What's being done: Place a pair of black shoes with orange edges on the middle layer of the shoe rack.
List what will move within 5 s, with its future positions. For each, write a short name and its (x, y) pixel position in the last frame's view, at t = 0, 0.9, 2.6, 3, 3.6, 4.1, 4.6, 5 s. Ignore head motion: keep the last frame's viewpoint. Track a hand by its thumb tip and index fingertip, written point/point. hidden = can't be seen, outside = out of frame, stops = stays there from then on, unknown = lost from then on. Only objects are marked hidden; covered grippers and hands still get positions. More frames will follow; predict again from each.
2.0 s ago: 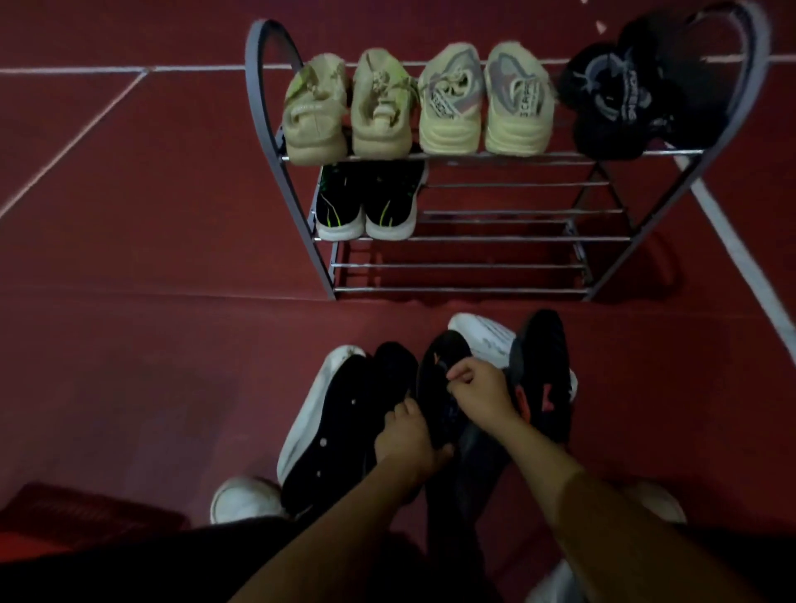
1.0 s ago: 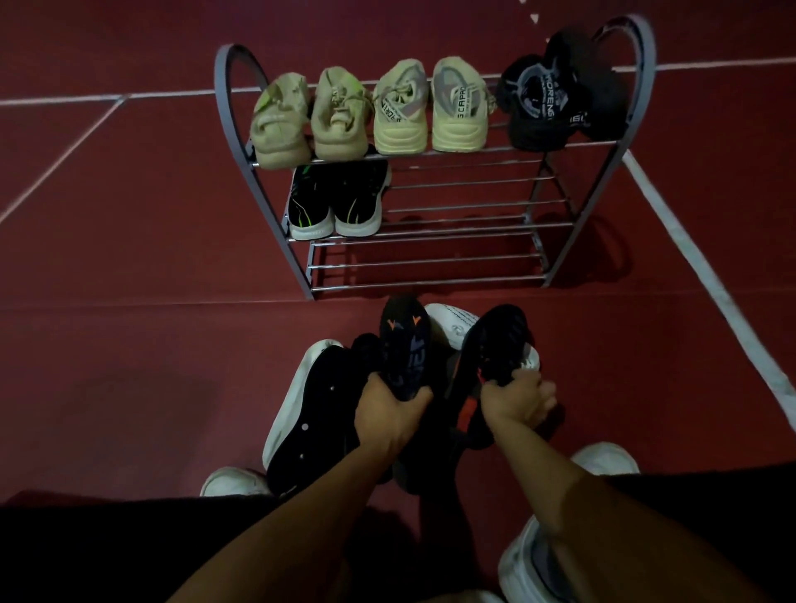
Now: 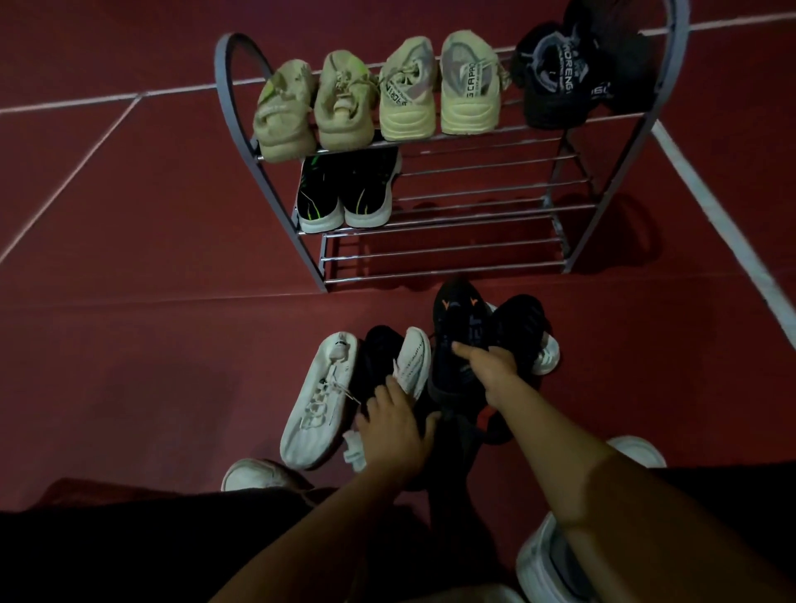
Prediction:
dark lettered shoe with orange marks: (458, 346) (441, 358) (460, 303) (493, 267) (545, 203) (505, 162) (488, 184) (475, 179)
dark lettered shoe with orange marks: (451, 450) (468, 468) (425, 366) (433, 289) (454, 172) (450, 186) (433, 184) (426, 185)
white knit shoe with green marks: (400, 379) (381, 365) stops
left hand: (432, 410)/(388, 381) (466, 447)/(442, 408) (425, 384)/(418, 390) (422, 329)/(412, 341) (447, 172)/(461, 180) (450, 202)/(447, 220) (423, 188)/(419, 223) (415, 281)/(396, 288)
right hand: (449, 342)/(467, 349) (443, 364)/(457, 358) (475, 328)/(464, 329) (504, 277)/(503, 283) (562, 218)/(549, 214) (477, 191)/(520, 190) (501, 191)/(500, 177) (517, 226)/(513, 234)

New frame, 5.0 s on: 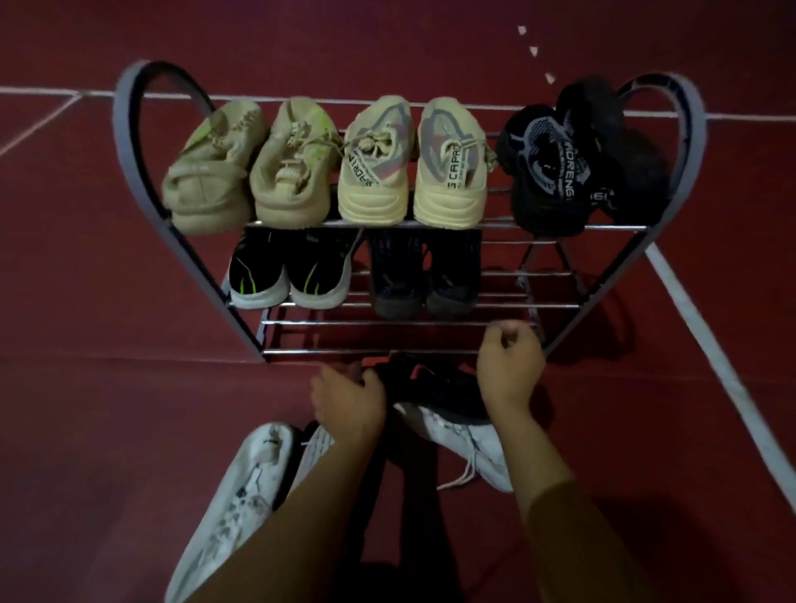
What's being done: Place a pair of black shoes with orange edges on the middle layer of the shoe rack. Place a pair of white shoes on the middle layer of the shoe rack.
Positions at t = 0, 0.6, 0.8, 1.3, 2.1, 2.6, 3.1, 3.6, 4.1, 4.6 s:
white knit shoe with green marks: (460, 443) (449, 449) (437, 474) (432, 468) (361, 474) (372, 503) (305, 465) (257, 486) (333, 497) (387, 483)
white knit shoe with green marks: (313, 458) (336, 457) (342, 460) (338, 465) (319, 473) (325, 471) (356, 448) (337, 459) (376, 452) (335, 500)
left hand: (370, 372)/(347, 376) (333, 532)/(282, 467) (331, 539)/(282, 496) (336, 520)/(287, 504) (332, 511)/(273, 513) (325, 529)/(274, 529) (259, 505)/(272, 503) (278, 500)/(283, 506) (324, 514)/(328, 522) (321, 493)/(341, 504)
right hand: (495, 327)/(490, 336) (446, 501)/(452, 497) (434, 514)/(445, 512) (423, 432)/(425, 458) (315, 595)/(333, 519) (326, 577)/(368, 521) (273, 570)/(304, 520) (317, 525)/(324, 553) (358, 491)/(348, 521) (393, 494)/(405, 487)

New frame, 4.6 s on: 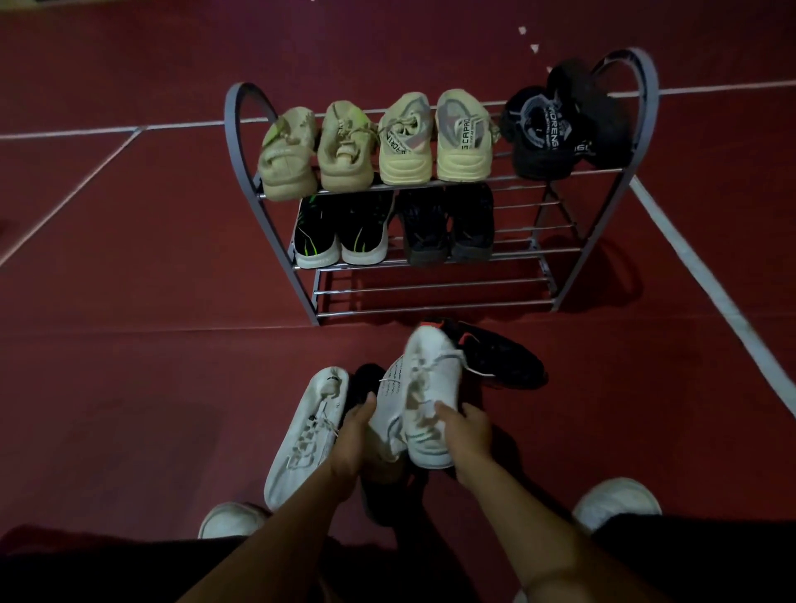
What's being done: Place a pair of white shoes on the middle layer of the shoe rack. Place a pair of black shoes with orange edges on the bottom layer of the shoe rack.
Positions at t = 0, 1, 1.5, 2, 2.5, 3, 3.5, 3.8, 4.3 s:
black shoe with orange heel tab: (379, 485) (379, 485) (379, 485) (379, 485) (379, 485) (379, 485) (389, 410) (388, 425) (388, 420)
white knit shoe with green marks: (430, 398) (568, 233) (579, 228) (575, 223) (577, 227) (573, 232) stops
white knit shoe with green marks: (389, 413) (501, 288) (530, 231) (535, 223) stops
left hand: (380, 400)/(395, 415) (473, 303)/(477, 311) (522, 226)/(521, 250) (537, 225)/(535, 248) (533, 228)/(532, 253) (430, 368)/(408, 364) (392, 462)/(355, 429) (407, 465)/(358, 437) (404, 459)/(358, 442)
right hand: (436, 405)/(444, 405) (578, 219)/(602, 212) (573, 232)/(593, 246) (576, 215)/(573, 246) (579, 209)/(579, 247) (512, 372)/(523, 380) (402, 463)/(397, 462) (447, 381)/(462, 362) (450, 356)/(459, 359)

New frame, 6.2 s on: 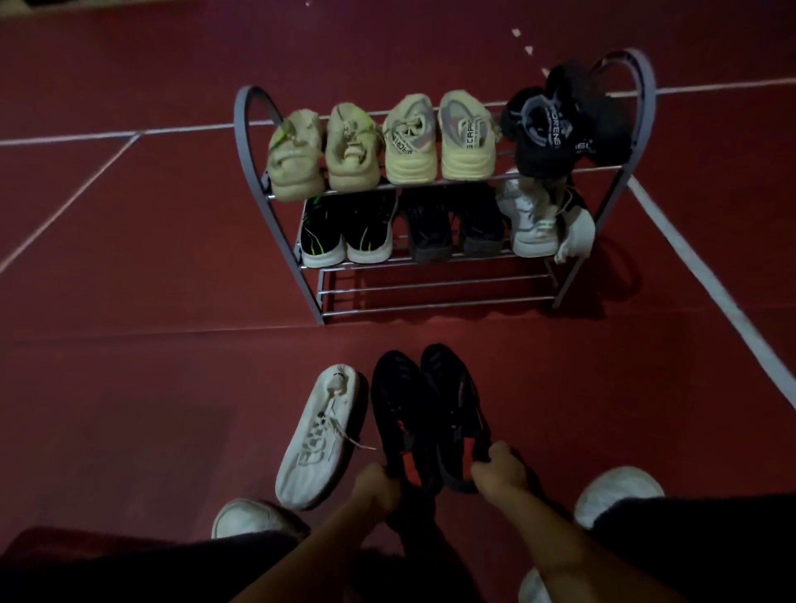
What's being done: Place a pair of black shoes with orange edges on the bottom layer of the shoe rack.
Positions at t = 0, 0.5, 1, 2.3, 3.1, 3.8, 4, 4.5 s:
black shoe with orange heel tab: (455, 414) (455, 413) (455, 412) (453, 409) (472, 465) (472, 465) (456, 408) (470, 376)
black shoe with orange heel tab: (404, 420) (404, 399) (404, 399) (404, 399) (404, 399) (408, 418) (411, 419) (392, 371)
white low-top sneaker: hidden outside (401, 458) (339, 390) (433, 373) (527, 418) stops
right hand: (475, 466)/(481, 465) (479, 465)/(485, 455) (480, 464)/(481, 463) (475, 455)/(484, 459) (445, 367)/(432, 382) (540, 434)/(560, 422) (459, 430)/(483, 436) (481, 413)/(479, 419)

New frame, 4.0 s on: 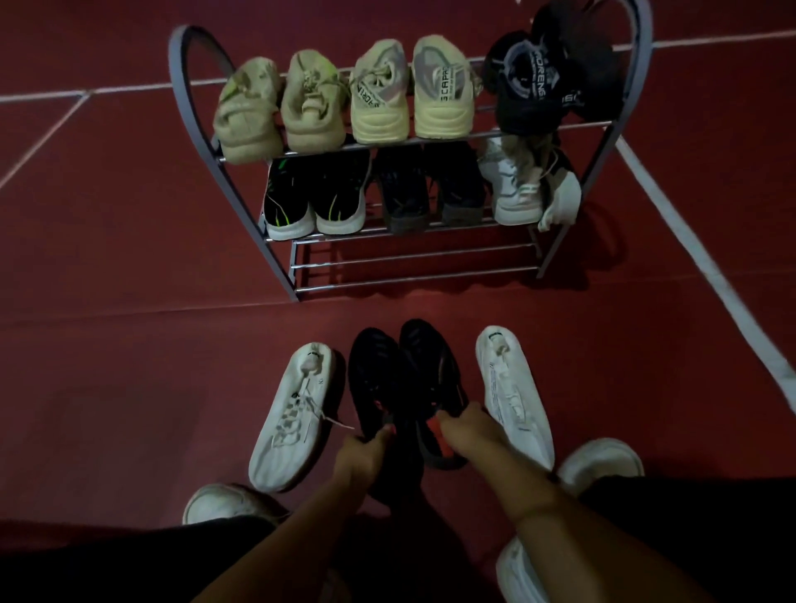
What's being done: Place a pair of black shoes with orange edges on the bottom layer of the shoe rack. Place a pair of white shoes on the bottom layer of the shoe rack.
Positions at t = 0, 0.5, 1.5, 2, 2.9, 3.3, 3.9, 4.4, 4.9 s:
black shoe with orange heel tab: (434, 389) (448, 356) (430, 333) (383, 259) (361, 259) stops
black shoe with orange heel tab: (384, 404) (362, 354) (359, 332) (338, 261) (320, 267) stops
white low-top sneaker: (294, 416) (294, 416) (294, 416) (294, 416) (296, 422) (325, 423) (391, 431) (393, 431) (405, 407)
white low-top sneaker: (514, 398) (514, 398) (514, 398) (514, 398) (514, 398) (510, 402) (484, 390) (508, 374) (459, 393)
left hand: (389, 426)/(385, 445) (370, 406)/(375, 400) (362, 364)/(370, 370) (333, 269)/(338, 277) (272, 346)/(263, 373) (367, 441)/(313, 441) (366, 398)/(344, 383) (392, 422)/(374, 422) (418, 425)/(401, 441)
right hand: (439, 410)/(464, 414) (461, 393)/(460, 398) (443, 352)/(438, 362) (397, 252)/(397, 260) (434, 304)/(450, 297) (474, 422)/(540, 393) (501, 359)/(485, 354) (493, 392)/(533, 371) (449, 423)/(486, 396)

